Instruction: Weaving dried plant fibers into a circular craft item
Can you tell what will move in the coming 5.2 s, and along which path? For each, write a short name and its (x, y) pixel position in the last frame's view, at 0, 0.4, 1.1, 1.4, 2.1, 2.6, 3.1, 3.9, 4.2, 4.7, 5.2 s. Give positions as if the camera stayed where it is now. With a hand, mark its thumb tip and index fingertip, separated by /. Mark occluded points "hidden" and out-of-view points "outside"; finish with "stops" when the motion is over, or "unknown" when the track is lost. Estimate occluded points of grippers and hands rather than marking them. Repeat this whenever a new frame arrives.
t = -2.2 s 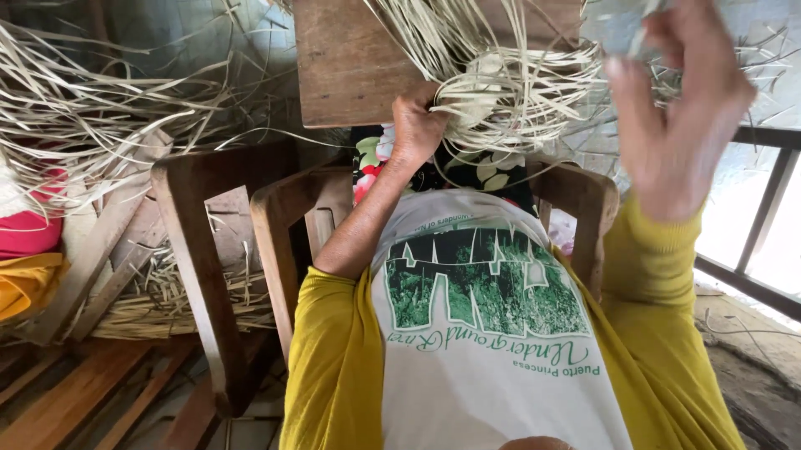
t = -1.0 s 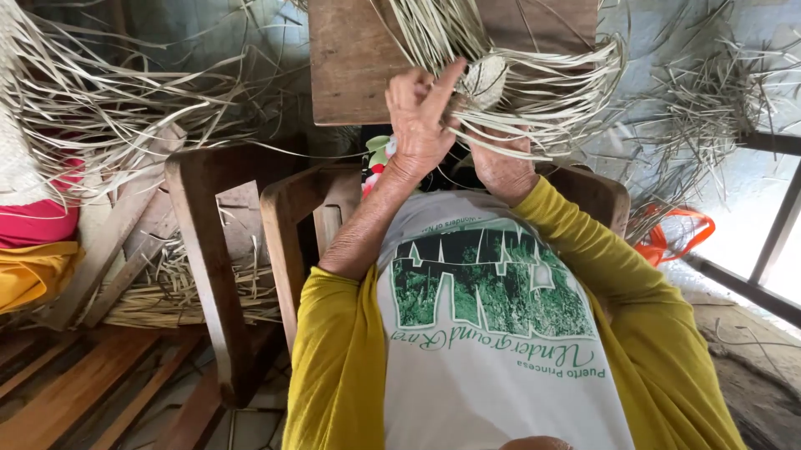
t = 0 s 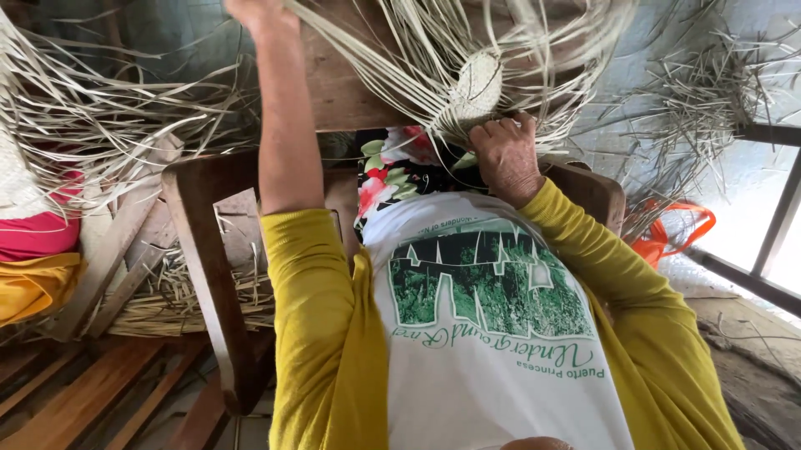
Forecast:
round woven straw piece with long loose strands: (474, 87) (480, 86) (484, 85) (479, 87) (481, 92) (480, 88) (479, 87) (484, 94) (487, 92) (489, 91) (497, 93)
left hand: outside (363, 89)/(381, 99) (466, 98)/(457, 88) (462, 97)/(456, 91) (465, 100)/(442, 74) (467, 97)/(461, 88) (473, 101)/(465, 88) (477, 103)/(469, 81) (480, 104)/(469, 108) (478, 99)/(475, 93) (461, 100)/(463, 104)
right hand: (473, 137)/(482, 143) (477, 130)/(479, 141) (464, 139)/(480, 141) (472, 70)/(466, 71) (464, 85)/(461, 85) (457, 94)/(465, 88) (467, 84)/(464, 91) (457, 79)/(500, 98) (472, 76)/(468, 94) (476, 85)/(481, 90) (384, 151)/(390, 153)

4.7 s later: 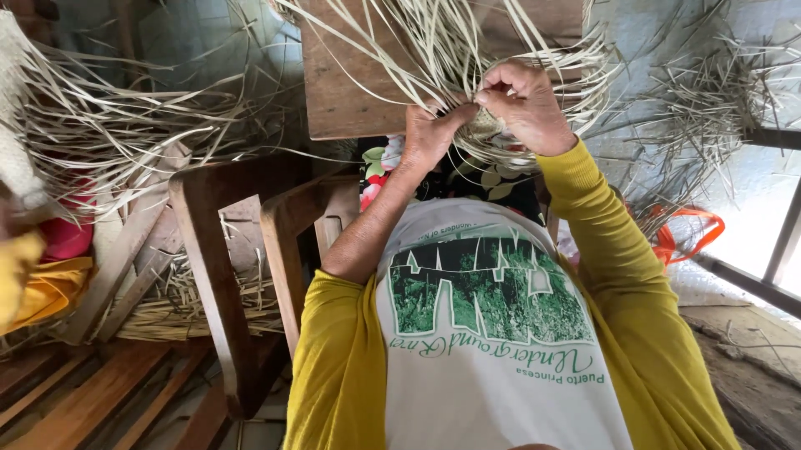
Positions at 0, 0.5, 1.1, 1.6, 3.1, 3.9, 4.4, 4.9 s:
left hand: (479, 105)/(475, 100) (463, 107)/(465, 110) (482, 96)/(474, 91) (416, 140)/(413, 140) (457, 120)/(450, 111) (430, 123)/(428, 121) (437, 135)/(435, 137) (438, 141)/(434, 142)
right hand: (477, 91)/(482, 96) (385, 157)/(391, 159) (466, 126)/(492, 148) (465, 131)/(476, 148) (474, 126)/(479, 135) (484, 103)/(514, 60) (482, 104)/(511, 61) (483, 106)/(508, 63)

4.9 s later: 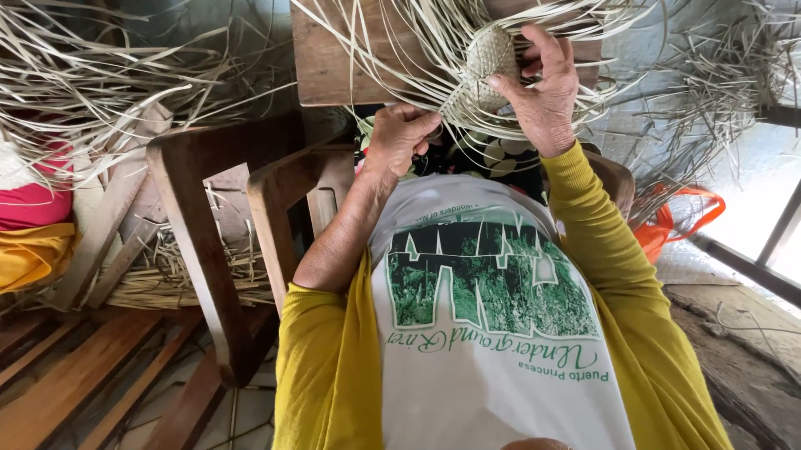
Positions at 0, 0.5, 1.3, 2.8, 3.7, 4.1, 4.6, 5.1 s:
round woven straw piece with long loose strands: (484, 70) (494, 73) (509, 69) (510, 73) (510, 71) (508, 73) (512, 68) (515, 62)
left hand: (441, 116)/(437, 118) (448, 118)/(446, 115) (451, 106)/(430, 129) (461, 102)/(460, 109) (462, 104)/(460, 112) (458, 100)/(458, 105) (464, 103)/(455, 114) (459, 98)/(456, 109)
right hand: (493, 79)/(524, 30) (503, 81)/(553, 28) (441, 90)/(444, 97) (479, 122)/(488, 151) (466, 120)/(471, 125) (477, 132)/(485, 149) (482, 95)/(447, 95) (454, 89)/(446, 82)

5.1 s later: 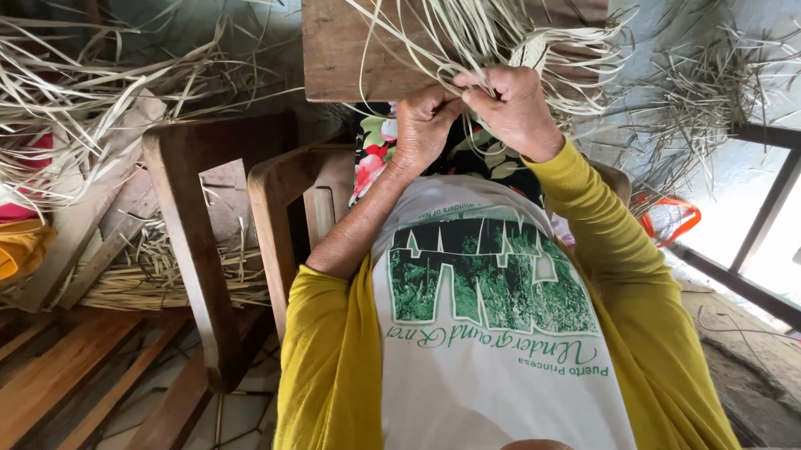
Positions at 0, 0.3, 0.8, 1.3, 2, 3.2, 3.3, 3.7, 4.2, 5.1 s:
left hand: (466, 97)/(463, 108) (458, 95)/(455, 115) (469, 96)/(471, 102) (475, 100)/(466, 109) (470, 93)/(462, 108) (479, 100)/(484, 100) (480, 98)/(476, 106) (477, 99)/(480, 106) (481, 102)/(477, 105) (484, 103)/(489, 96)
right hand: (462, 88)/(455, 81) (468, 113)/(471, 115) (486, 114)/(491, 123) (481, 116)/(485, 119) (483, 95)/(465, 78) (477, 127)/(487, 129) (490, 107)/(512, 117) (491, 118)/(493, 121) (497, 106)/(504, 127) (479, 84)/(503, 108)

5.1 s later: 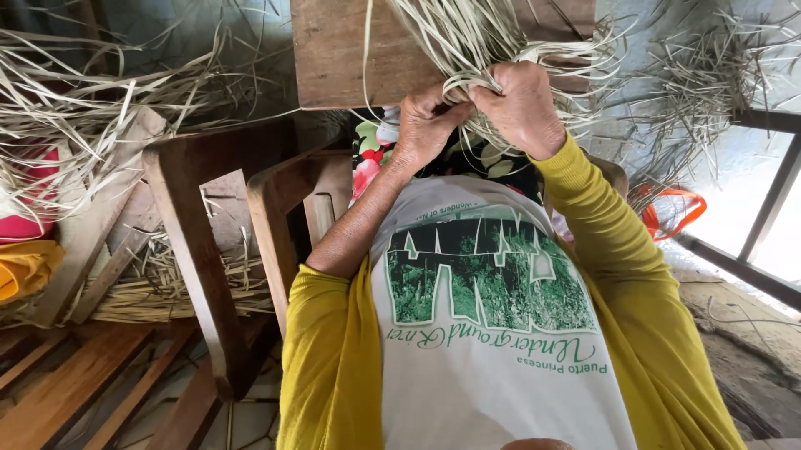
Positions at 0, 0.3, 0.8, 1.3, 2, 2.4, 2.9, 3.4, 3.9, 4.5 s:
left hand: (475, 103)/(479, 96) (476, 104)/(477, 104) (465, 110)/(466, 116) (457, 114)/(472, 109) (471, 110)/(467, 114) (468, 100)/(470, 99) (464, 101)/(460, 113) (475, 95)/(461, 120) (481, 103)/(457, 120) (477, 103)/(467, 112)
right hand: (471, 84)/(495, 107) (478, 77)/(476, 88) (470, 130)/(478, 130) (481, 116)/(487, 125) (489, 103)/(505, 128) (488, 104)/(469, 100) (472, 94)/(496, 106) (486, 95)/(502, 102) (478, 120)/(474, 126) (492, 104)/(505, 124)

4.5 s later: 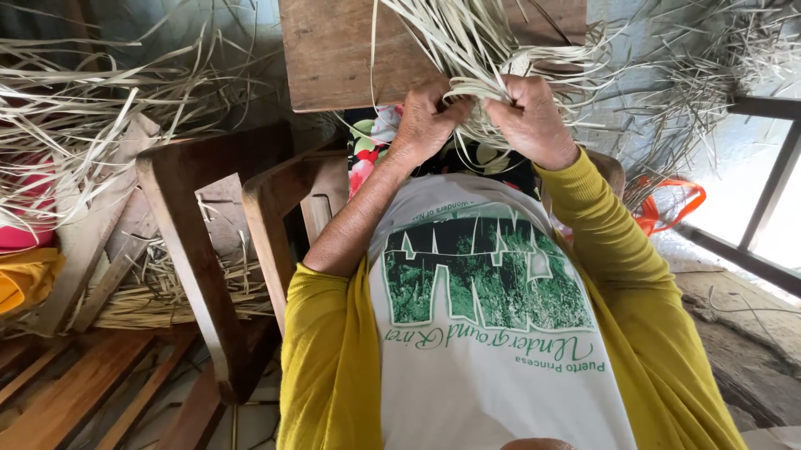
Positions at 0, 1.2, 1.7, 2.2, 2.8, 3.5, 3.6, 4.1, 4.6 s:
left hand: (469, 100)/(459, 109) (453, 97)/(469, 101) (472, 99)/(472, 108) (467, 111)/(465, 114) (471, 98)/(467, 106) (468, 93)/(472, 104) (461, 96)/(466, 100) (477, 95)/(480, 97) (479, 100)/(473, 110)
right hand: (484, 100)/(498, 120) (474, 113)/(474, 111) (477, 118)/(486, 138) (476, 123)/(480, 130) (477, 103)/(479, 105) (475, 77)/(512, 89) (480, 101)/(512, 110) (495, 102)/(515, 122) (479, 120)/(485, 132)

